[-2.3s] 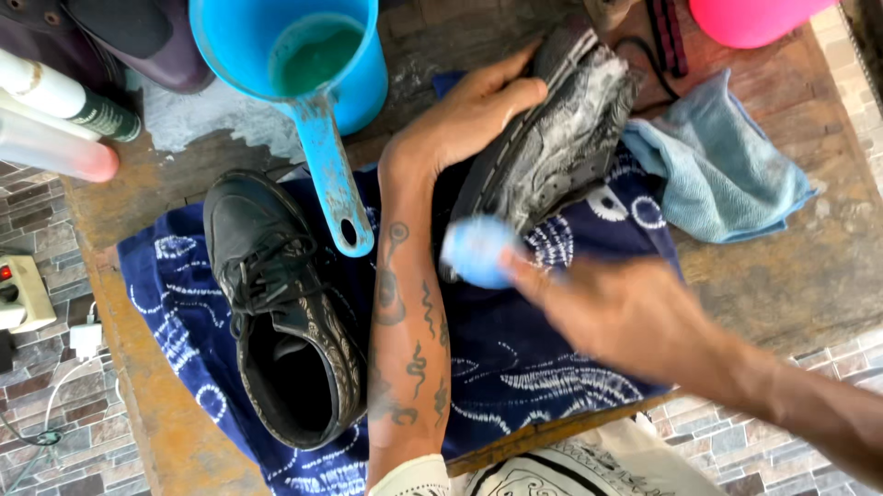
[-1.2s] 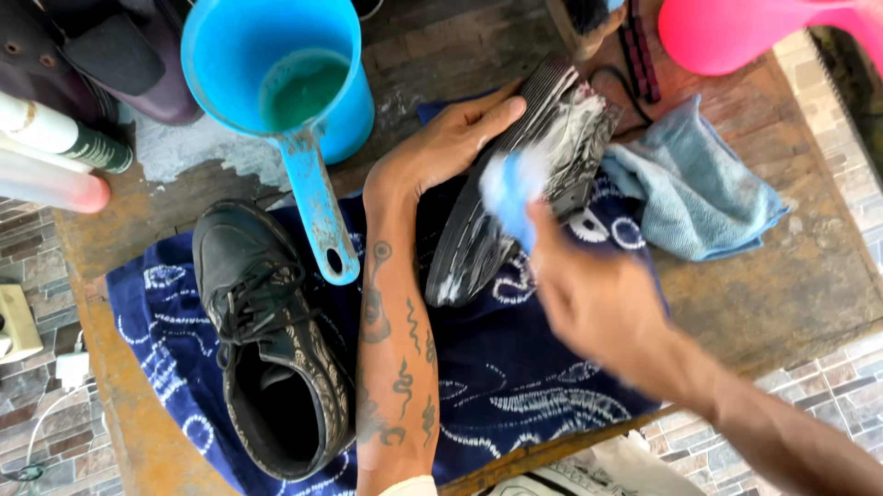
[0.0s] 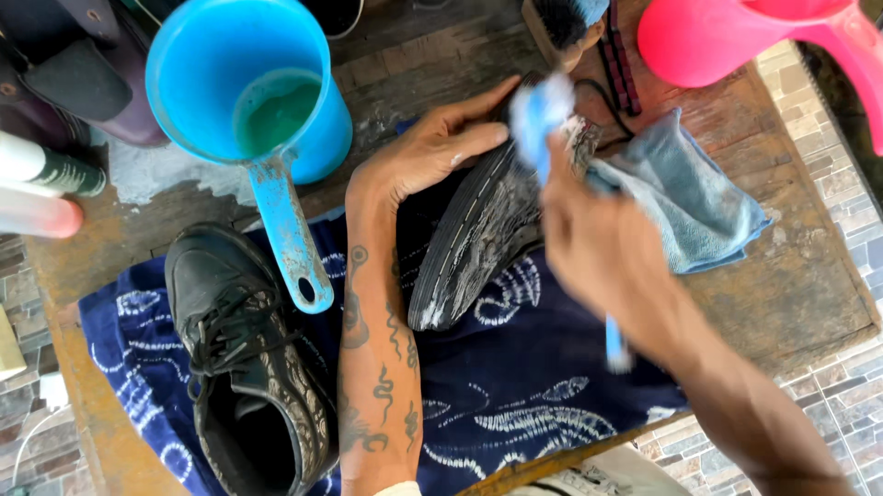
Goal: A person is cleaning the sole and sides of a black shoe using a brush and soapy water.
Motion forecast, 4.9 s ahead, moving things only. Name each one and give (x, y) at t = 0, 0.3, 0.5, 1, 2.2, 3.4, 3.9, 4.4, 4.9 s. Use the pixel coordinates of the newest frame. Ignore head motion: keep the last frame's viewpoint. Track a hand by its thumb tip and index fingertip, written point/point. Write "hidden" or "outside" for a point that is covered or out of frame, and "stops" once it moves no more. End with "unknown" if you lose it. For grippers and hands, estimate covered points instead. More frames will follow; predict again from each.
blue scrub brush with white bristles: (539, 124) (526, 139) (555, 84) (513, 156) (499, 188) (520, 194) (544, 164) (581, 105) (566, 105)
right hand: (557, 203)/(551, 133) (537, 212)/(535, 154) (555, 157)/(562, 94) (517, 239)/(523, 173) (503, 271)/(514, 204) (512, 276)/(533, 207) (542, 236)/(562, 173) (565, 170)/(592, 114) (549, 184)/(577, 117)

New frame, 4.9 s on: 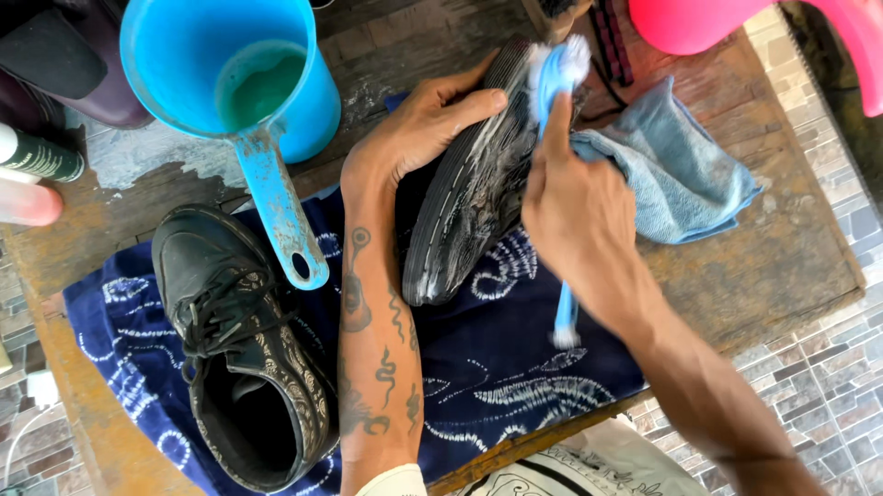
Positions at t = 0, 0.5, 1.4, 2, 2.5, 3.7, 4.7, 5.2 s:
blue scrub brush with white bristles: (556, 77) (530, 137) (497, 159) (514, 155) (560, 64) (504, 166) (564, 59) (538, 70)
left hand: (501, 96)/(508, 50) (495, 102)/(503, 60) (483, 92)/(493, 52) (498, 104)/(501, 61) (497, 93)/(499, 47) (487, 101)/(497, 62) (497, 99)/(496, 49) (496, 98)/(494, 54)
right hand: (539, 159)/(566, 90) (518, 212)/(540, 150) (490, 247)/(512, 175) (506, 226)/(528, 165) (541, 142)/(575, 73) (500, 240)/(518, 176) (542, 132)/(579, 68) (537, 148)/(552, 83)

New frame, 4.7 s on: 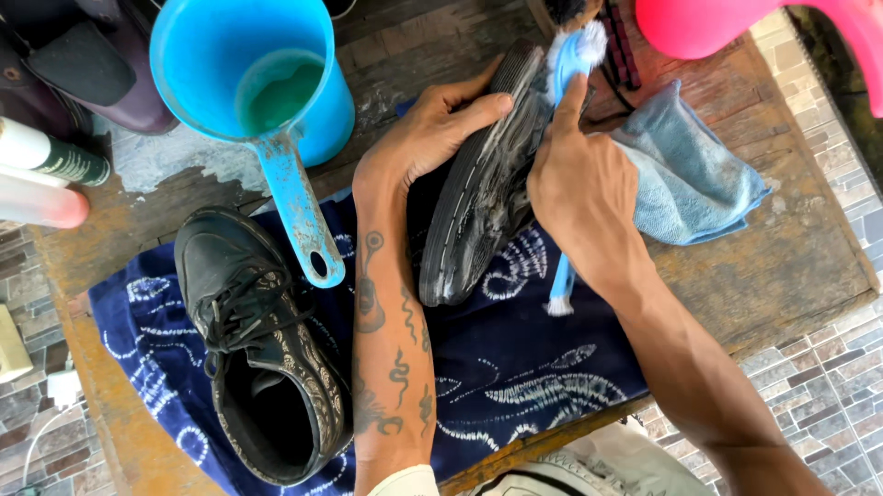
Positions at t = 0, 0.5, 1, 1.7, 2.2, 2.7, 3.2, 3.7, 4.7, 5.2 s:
blue scrub brush with white bristles: (571, 65) (546, 76) (520, 173) (568, 91) (557, 119) (522, 167) (508, 188) (538, 123) (569, 36) (564, 87)
right hand: (550, 135)/(585, 73) (545, 150)/(559, 88) (508, 252)/(529, 185) (551, 165)/(578, 102) (541, 192)/(566, 132) (508, 246)/(534, 180) (501, 269)/(520, 205) (528, 191)/(552, 133) (562, 96)/(583, 46) (546, 160)/(572, 100)

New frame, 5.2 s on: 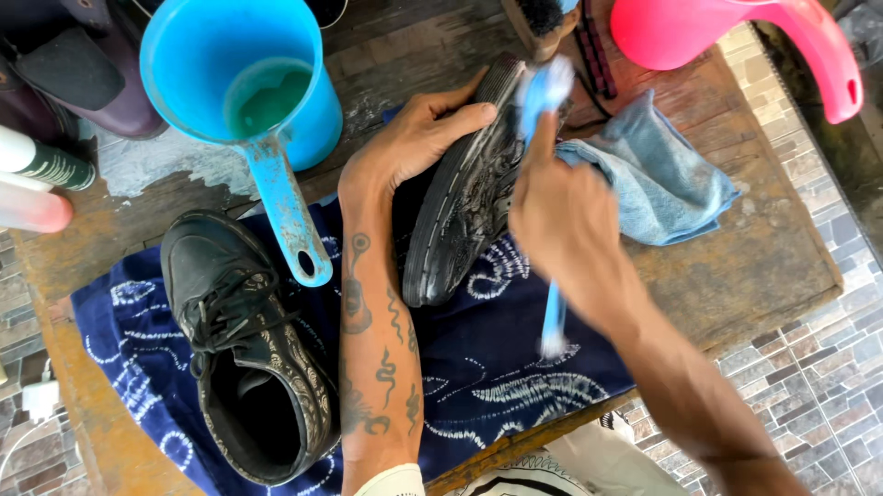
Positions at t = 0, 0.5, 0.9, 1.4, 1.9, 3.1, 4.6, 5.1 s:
blue scrub brush with white bristles: (544, 96) (505, 158) (508, 156) (501, 179) (496, 162) (502, 171) (534, 50) (488, 88)
left hand: (492, 109)/(498, 71) (487, 103)/(493, 68) (484, 106)/(490, 70) (481, 111)/(490, 76) (479, 109)/(486, 77) (484, 110)/(492, 74) (498, 119)/(492, 82) (462, 105)/(467, 76)
right hand: (529, 166)/(553, 109) (495, 237)/(517, 174) (502, 235)/(521, 169) (490, 260)/(509, 193) (498, 237)/(512, 174) (492, 251)/(512, 183) (530, 112)/(539, 69) (502, 169)/(504, 106)

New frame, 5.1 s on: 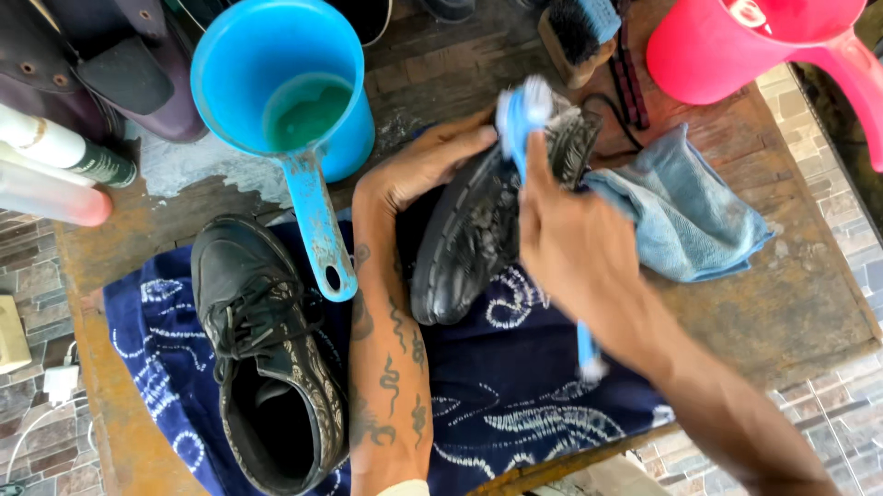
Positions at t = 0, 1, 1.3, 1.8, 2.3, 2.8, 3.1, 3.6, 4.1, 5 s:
black patterned shoe: (494, 209) (522, 205) (507, 218) (506, 213) (508, 218) (508, 215) (511, 215) (506, 215) (508, 212) (531, 192)
blue scrub brush with white bristles: (521, 120) (488, 223) (558, 146) (541, 152) (573, 99) (552, 173) (550, 184) (576, 160) (578, 153) (563, 116)
left hand: (495, 134)/(500, 106) (506, 160)/(516, 117) (511, 159)/(521, 116) (515, 151)/(519, 114) (517, 155)/(527, 117) (519, 158)/(526, 116) (520, 157)/(528, 118) (519, 158)/(530, 119) (518, 163)/(523, 117) (514, 248)/(494, 158)
right hand: (530, 198)/(535, 137) (508, 300)/(506, 241) (567, 219)/(572, 159) (551, 222)/(552, 166) (568, 162)/(575, 112) (545, 250)/(563, 188) (543, 259)/(561, 199) (569, 229)/(584, 173) (558, 212)/(583, 165) (602, 163)/(589, 124)

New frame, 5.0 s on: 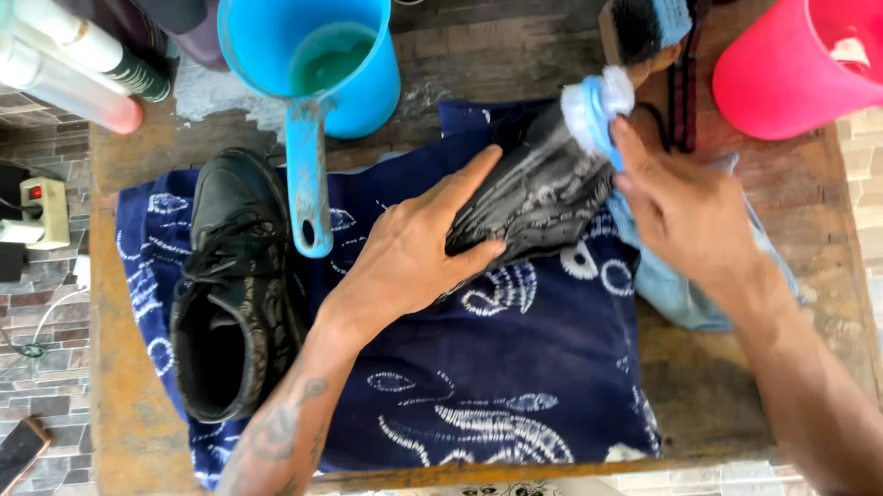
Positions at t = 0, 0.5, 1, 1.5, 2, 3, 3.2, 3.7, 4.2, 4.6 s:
black patterned shoe: (541, 190) (544, 172) (551, 177) (544, 178) (544, 178) (544, 178) (544, 178) (544, 178) (520, 182) (526, 191)
blue scrub brush with white bristles: (597, 114) (561, 206) (562, 235) (509, 272) (523, 273) (552, 274) (552, 274) (549, 276) (569, 186) (314, 6)
black patterned lace-up shoe: (235, 282) (235, 282) (235, 282) (235, 282) (194, 259) (130, 231) (144, 224) stops
left hand: (499, 245)/(496, 146) (496, 242)/(489, 143) (491, 235)/(480, 163) (362, 320)/(350, 285) (257, 375)/(200, 362) (127, 331)/(52, 297) (226, 308)/(188, 277) (476, 202)/(467, 175) (443, 241)/(429, 188) (423, 235)/(408, 184)
right hand: (626, 175)/(620, 129) (595, 229)/(585, 181) (591, 228)/(607, 209) (443, 268)/(441, 241) (278, 300)/(232, 290) (160, 285)/(106, 269) (260, 292)/(233, 287) (555, 287)/(559, 266) (635, 203)/(612, 157) outside

